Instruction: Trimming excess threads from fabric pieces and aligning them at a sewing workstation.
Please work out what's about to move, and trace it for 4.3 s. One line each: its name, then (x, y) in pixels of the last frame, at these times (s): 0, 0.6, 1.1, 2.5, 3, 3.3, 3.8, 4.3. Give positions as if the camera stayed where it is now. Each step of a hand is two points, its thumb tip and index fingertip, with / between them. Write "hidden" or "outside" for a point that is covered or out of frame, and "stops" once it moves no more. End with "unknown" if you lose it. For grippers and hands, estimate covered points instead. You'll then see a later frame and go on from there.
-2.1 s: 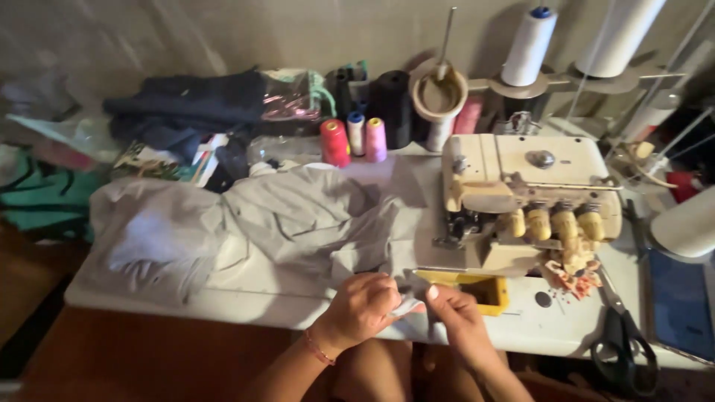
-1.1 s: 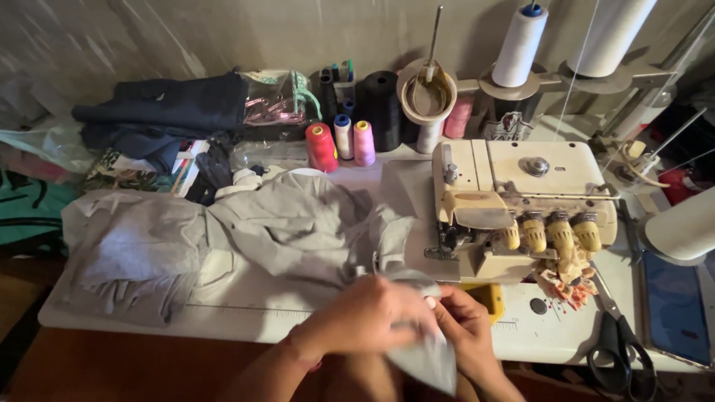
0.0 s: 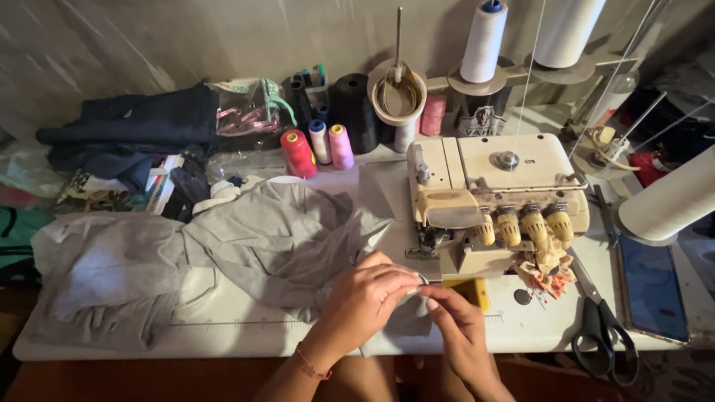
large light grey garment: (290, 246) (295, 246) (292, 244) (292, 243) (301, 241) stops
left hand: (410, 284)/(418, 285) (412, 278)/(412, 290) (408, 274)/(413, 273) (427, 261)/(419, 241) (430, 324)/(420, 302) (418, 321)/(421, 312) (423, 320)/(425, 316) (432, 337)/(421, 330)
right hand: (432, 304)/(421, 294) (419, 328)/(417, 338) (417, 329)/(411, 331) (435, 300)/(448, 294) (426, 335)/(419, 306) (422, 339)/(415, 318) (429, 333)/(419, 326) (432, 327)/(421, 336)

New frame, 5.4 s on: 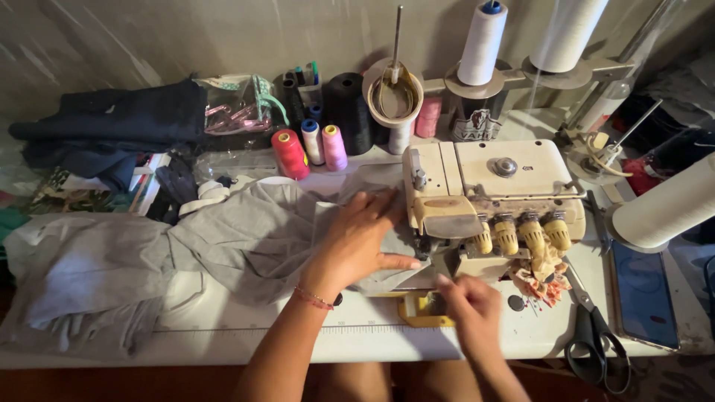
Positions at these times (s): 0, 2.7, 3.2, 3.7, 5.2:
large light grey garment: (274, 234) (243, 275) (103, 372) outside hidden
left hand: (416, 267)/(403, 197) (299, 286)/(299, 279) (170, 248)/(181, 227) outside outside

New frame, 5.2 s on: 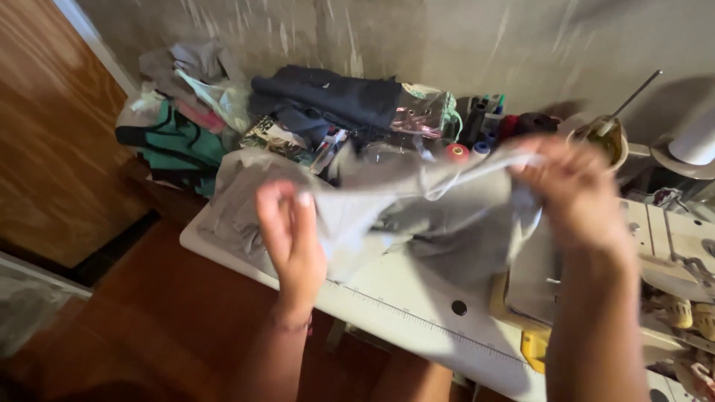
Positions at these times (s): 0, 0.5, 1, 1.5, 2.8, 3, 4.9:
large light grey garment: (430, 212) (377, 259) (402, 260) stops
small light grey fabric piece: (240, 207) (240, 207) (276, 209) (360, 170) (451, 401) outside (385, 357)
left hand: (301, 200)/(297, 195) (313, 233)/(311, 219) (264, 165)/(267, 163) (325, 144)/(326, 158) (447, 392)/(445, 390) outside/(442, 401) (403, 340)/(398, 348)
right hand: (511, 164)/(500, 166) (436, 245)/(446, 232) (398, 252)/(402, 233) (358, 222)/(362, 203) (465, 376)/(463, 387) (468, 363)/(471, 364) unknown

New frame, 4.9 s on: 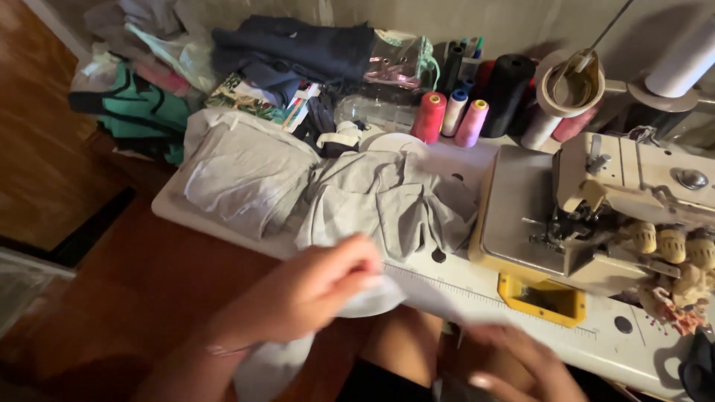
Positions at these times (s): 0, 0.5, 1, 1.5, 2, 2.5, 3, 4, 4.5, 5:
large light grey garment: (380, 207) (380, 207) (361, 187) (351, 194) (362, 144) (365, 149) (349, 175) stops
small light grey fabric piece: (357, 301) (388, 340) (371, 285) (372, 255) (382, 263) (392, 271) (401, 278) (399, 272) (393, 281) (393, 278)
left hand: (368, 279)/(364, 287) (335, 337)/(343, 333) (327, 225)/(327, 226) (337, 253)/(329, 252) (297, 111)/(287, 123) (372, 58)/(370, 69) (382, 242)/(382, 241) (377, 232)/(372, 235) (375, 250)/(366, 260) (381, 250)/(379, 248)

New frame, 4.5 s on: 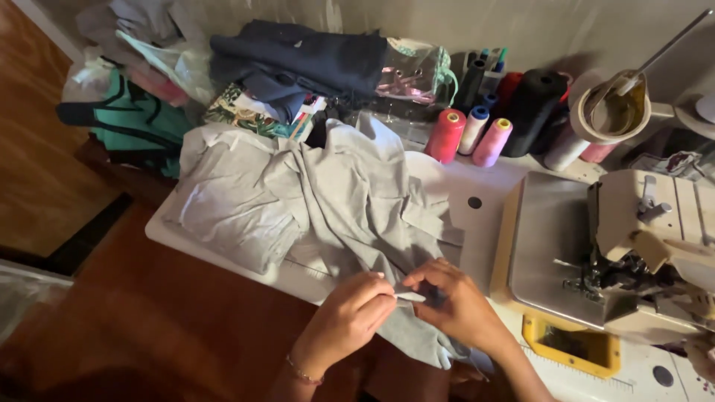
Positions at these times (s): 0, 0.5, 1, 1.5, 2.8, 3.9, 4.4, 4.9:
large light grey garment: (369, 207) (370, 203) (373, 204) (373, 202) (515, 276) (500, 272) (504, 267) (524, 260)
small light grey fabric piece: (416, 329) (416, 328) (416, 325) (407, 305) (545, 344) (557, 361) (567, 358) (583, 364)
left hand: (397, 297)/(387, 309) (404, 296)/(401, 293) (401, 281)/(397, 276) (406, 261)/(405, 261) (612, 290)/(607, 289) (610, 304)/(609, 291) (628, 304)/(619, 290) (627, 309)/(630, 296)
right hand: (415, 306)/(405, 286) (409, 291)/(404, 280) (413, 287)/(405, 276) (411, 315)/(422, 306) (566, 349)/(572, 358) (568, 348)/(572, 362) (583, 347)/(582, 355) (584, 359)/(587, 368)

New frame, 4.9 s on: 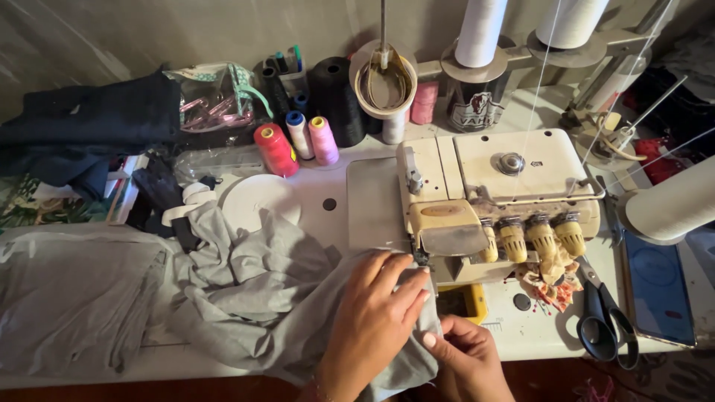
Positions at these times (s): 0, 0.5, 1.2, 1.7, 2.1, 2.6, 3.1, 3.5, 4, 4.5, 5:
small light grey fabric piece: (411, 352) (404, 343) (400, 346) (386, 299) (398, 324) (405, 326) (394, 303) (399, 343) (395, 333) (390, 328) (384, 280)
left hand: (424, 287)/(422, 274) (425, 274)/(412, 266) (430, 287)/(408, 256) (394, 354)/(393, 351) (386, 304)/(370, 303) (405, 336)/(404, 338) (439, 377)/(417, 374) (432, 307)/(406, 262) (427, 302)/(403, 240) (426, 284)/(396, 211) (391, 337)/(398, 320)
right hand: (426, 338)/(431, 345) (424, 318)/(433, 330) (423, 321)/(432, 337) (435, 319)/(421, 326) (424, 323)/(418, 313) (422, 347)/(416, 330) (435, 338)/(427, 326) (430, 340)/(434, 337) (426, 331)/(428, 318) (427, 323)/(425, 312) (412, 340)/(415, 345)

